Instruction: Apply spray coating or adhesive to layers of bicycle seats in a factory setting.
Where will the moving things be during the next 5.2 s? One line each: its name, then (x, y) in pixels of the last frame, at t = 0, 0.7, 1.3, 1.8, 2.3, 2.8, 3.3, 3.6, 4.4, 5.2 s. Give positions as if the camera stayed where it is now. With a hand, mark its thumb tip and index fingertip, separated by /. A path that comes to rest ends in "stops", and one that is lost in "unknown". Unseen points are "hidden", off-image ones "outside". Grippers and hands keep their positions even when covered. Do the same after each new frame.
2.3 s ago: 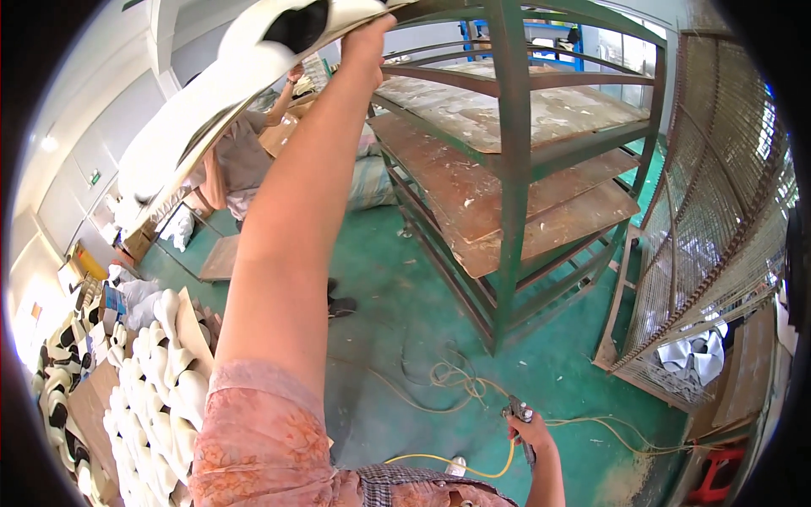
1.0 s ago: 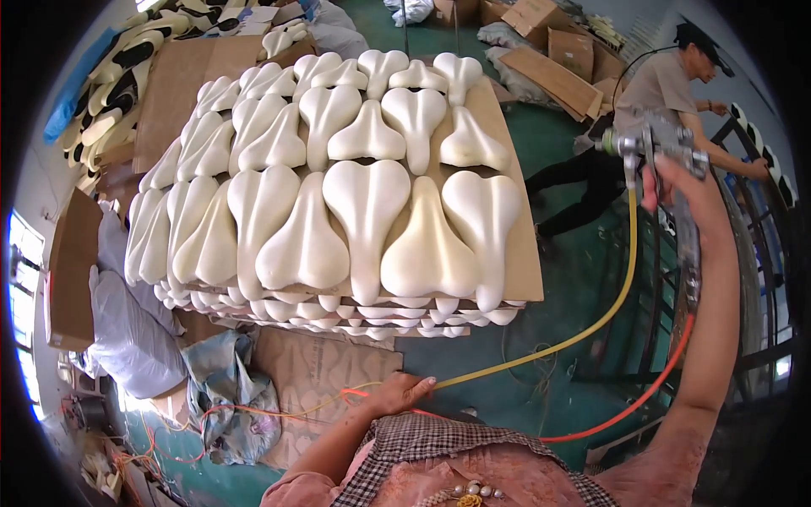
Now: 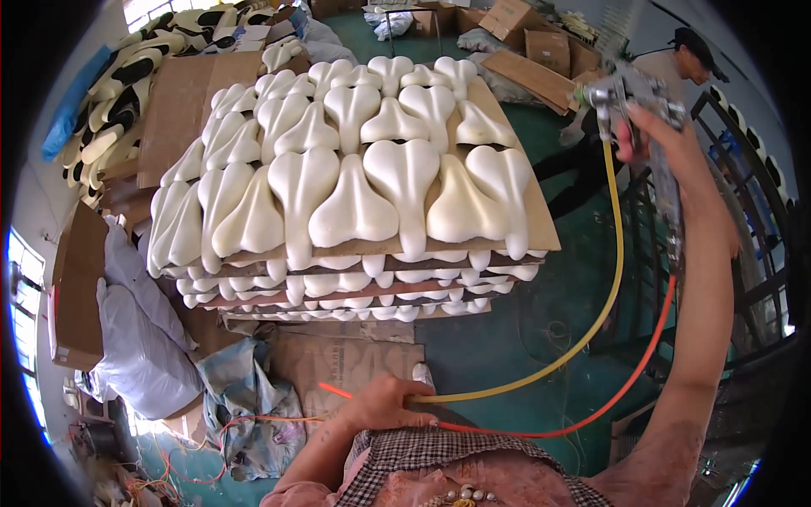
metal spray gun: (636, 99) (670, 158) (731, 285) (690, 324) (681, 279) (505, 29) (435, 66) (535, 338) (564, 272) (253, 25)
yellow and orange hoses: (507, 408) (468, 481) outside outside outside (297, 437) (248, 430) (282, 489) (268, 493) (176, 395)
left hand: (434, 422)/(431, 397) (399, 473)/(398, 444) (395, 497)/(405, 472) (380, 499)/(385, 478) (372, 489)/(375, 471) (282, 427)/(290, 416) (258, 417)/(266, 407) (266, 449)/(275, 439) (251, 459)/(255, 444) (193, 394)/(204, 384)
right hand: (629, 104)/(628, 126) (659, 172)/(655, 200) (718, 306)/(706, 319) (684, 338)/(674, 355) (680, 300)/(670, 311) (493, 45)/(509, 79) (418, 87)/(458, 153) (514, 368)/(538, 359) (542, 335)/(553, 352) (244, 41)/(270, 69)

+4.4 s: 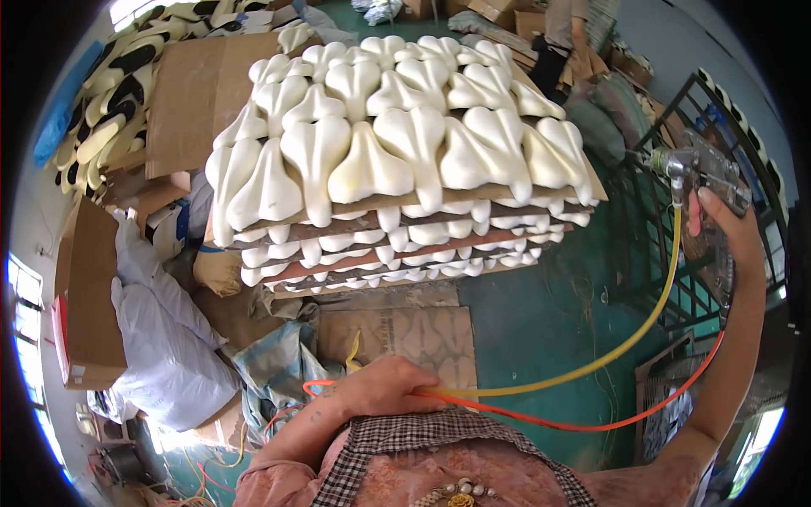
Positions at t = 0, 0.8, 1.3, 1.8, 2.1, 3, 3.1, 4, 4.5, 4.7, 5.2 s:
metal spray gun: (701, 170) (562, 13) (670, 136) (714, 206) (711, 193) outside (527, 26) (644, 209) outside outside outside
yellow and orange hoses: (532, 403) (398, 338) (490, 399) (537, 447) (497, 458) (287, 391) (300, 416) (351, 486) (251, 372) (230, 345) (223, 323)
left hand: (441, 407)/(430, 394) (339, 360)/(344, 347) (407, 400)/(392, 393) (446, 439)/(427, 427) (414, 444)/(400, 429) (271, 402)/(281, 388) (272, 407)/(279, 396) (296, 451)/(307, 437) (244, 384)/(255, 373) (229, 362)/(242, 350) (225, 349)/(239, 339)
right hand: (701, 187)/(698, 200) (559, 20)/(568, 46) (677, 157)/(672, 172) (714, 234)/(707, 235) (711, 224)/(704, 220) (486, 11)/(508, 48) (520, 44)/(541, 81) (638, 253)/(636, 249) (396, 1)/(414, 28) outside/(373, 18) (340, 1)/(361, 16)

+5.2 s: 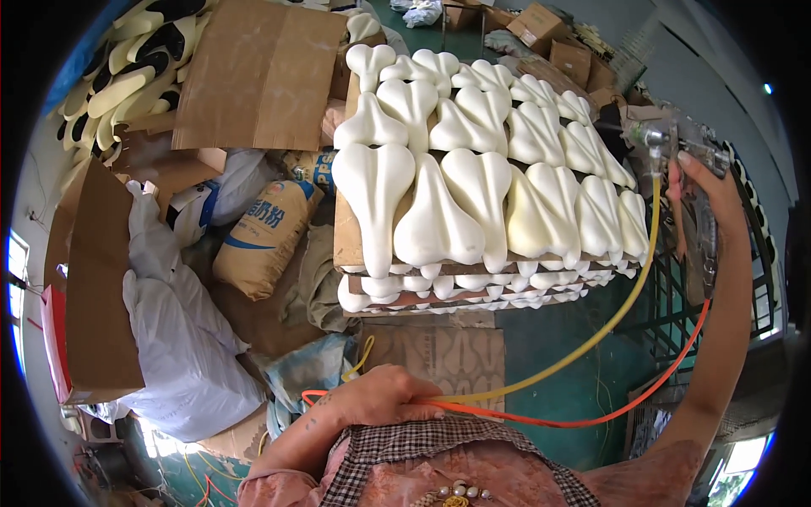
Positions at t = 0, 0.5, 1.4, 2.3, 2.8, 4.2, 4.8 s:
metal spray gun: (682, 142) (674, 134) (736, 321) (741, 341) (733, 344) (627, 107) (682, 191)
yellow and orange hoses: (526, 402) (533, 413) (582, 497) outside outside outside outside
left hand: (439, 417)/(439, 401) (446, 423)/(449, 410) (499, 493)/(494, 481) outside outside (384, 498)/(386, 479) (393, 501)/(397, 482)
right hand: (682, 158)/(678, 171) (670, 152)/(671, 171) (731, 340)/(724, 338) (730, 361)/(720, 360) (728, 357)/(717, 360) (610, 107)/(617, 152) (677, 226)/(672, 241)

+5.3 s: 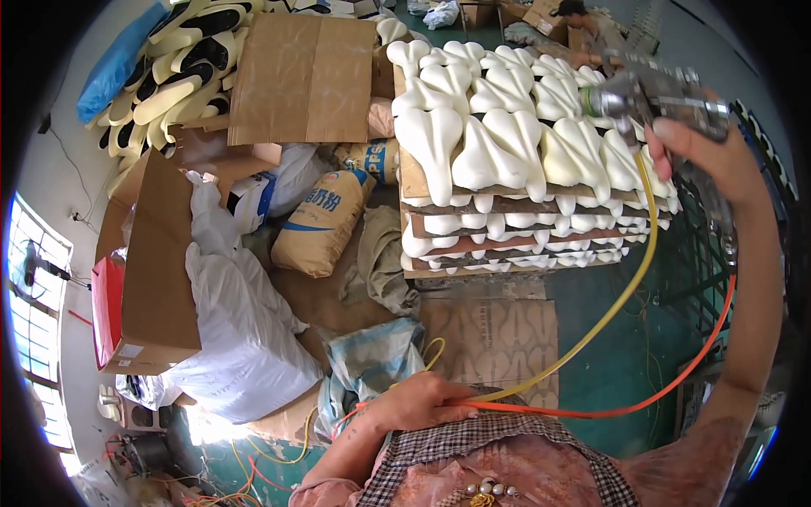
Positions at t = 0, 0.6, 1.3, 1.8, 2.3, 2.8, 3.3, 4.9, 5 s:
metal spray gun: (661, 105) (718, 165) (727, 238) (687, 148) (679, 134) (696, 330) (702, 352) (695, 329) (695, 327)
yellow and orange hoses: (551, 392) (586, 429) (589, 436) (571, 413) (598, 387) (644, 387) (637, 357) (626, 332) (624, 332)
left hand: (470, 414)/(476, 400) (486, 429)/(490, 417) (494, 431)/(493, 421) (483, 422)/(486, 408) (510, 401)/(506, 383) (561, 337)/(545, 337) (623, 312)/(612, 312) (611, 302)/(596, 303) (610, 301)/(595, 303)
right hand: (653, 119)/(654, 129) (715, 189)/(712, 184) (723, 276)/(713, 220) (689, 180)/(684, 186) (680, 161)/(676, 155) (703, 336)/(693, 331) (706, 355)/(699, 352) (698, 330)/(692, 327) (698, 328)/(692, 325)

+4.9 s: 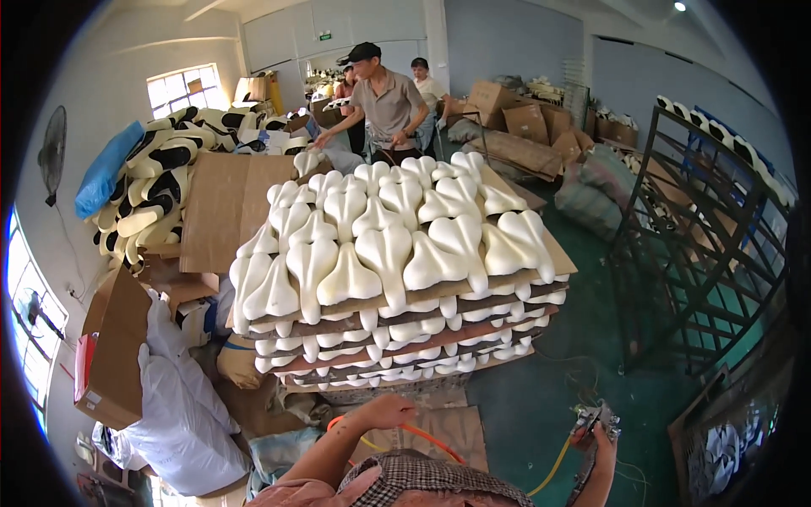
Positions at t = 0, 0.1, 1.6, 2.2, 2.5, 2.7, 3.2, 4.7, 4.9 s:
metal spray gun: (596, 422) (594, 420) (589, 425) (581, 428) (577, 426) (582, 417) (565, 442) (702, 404) (708, 440)
yellow and orange hoses: (444, 446) (440, 446) (440, 448) (436, 454) (421, 431) (445, 439) (450, 451) (452, 474) (416, 495)
left hand: (417, 413)/(408, 415) (415, 413)/(406, 415) (415, 418)/(407, 418) (416, 427)/(409, 427) (433, 359)/(446, 330) (473, 267)/(463, 266) (417, 432)/(421, 412) (375, 477)/(379, 487) (326, 474)/(332, 488)
right hand: (600, 423)/(592, 420) (597, 421)/(589, 418) (592, 426)/(584, 422) (580, 427)/(572, 427) (580, 425)/(572, 423) (591, 421)/(581, 420) (569, 442)/(556, 443) (717, 417)/(708, 379) (727, 458)/(727, 414)

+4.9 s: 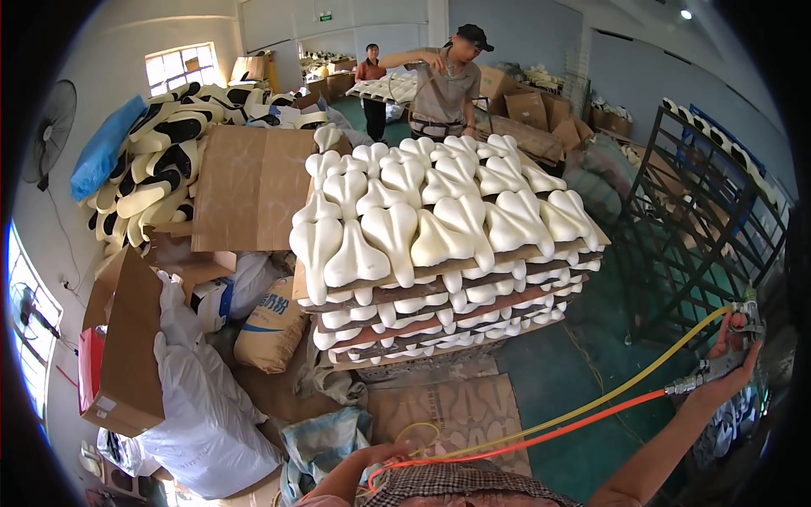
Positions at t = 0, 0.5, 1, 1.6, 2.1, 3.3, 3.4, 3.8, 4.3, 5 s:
metal spray gun: (740, 332) (727, 357) (729, 365) (711, 367) (689, 371) (680, 371) (676, 369) stops
yellow and orange hoses: (545, 431) (522, 435) (523, 436) (519, 436) (512, 439) (507, 444) (507, 444) (507, 452) (507, 457) (505, 459)
left hand: (406, 449)/(410, 464) (374, 459)/(377, 475) (381, 442)/(378, 459) (384, 438)/(373, 458) (378, 444)/(369, 462) (386, 444)/(375, 462) (386, 446)/(375, 464) (390, 450)/(384, 465) (393, 451)/(390, 465) (395, 447)/(385, 461)
right hand: (754, 340)/(747, 316) (743, 356)/(735, 334) (744, 363)/(737, 341) (727, 363)/(720, 346) (706, 366)/(696, 352) (699, 364)/(687, 352) (697, 363)/(684, 350) (697, 365)/(683, 355) (694, 367)/(680, 357) (690, 364)/(678, 353)

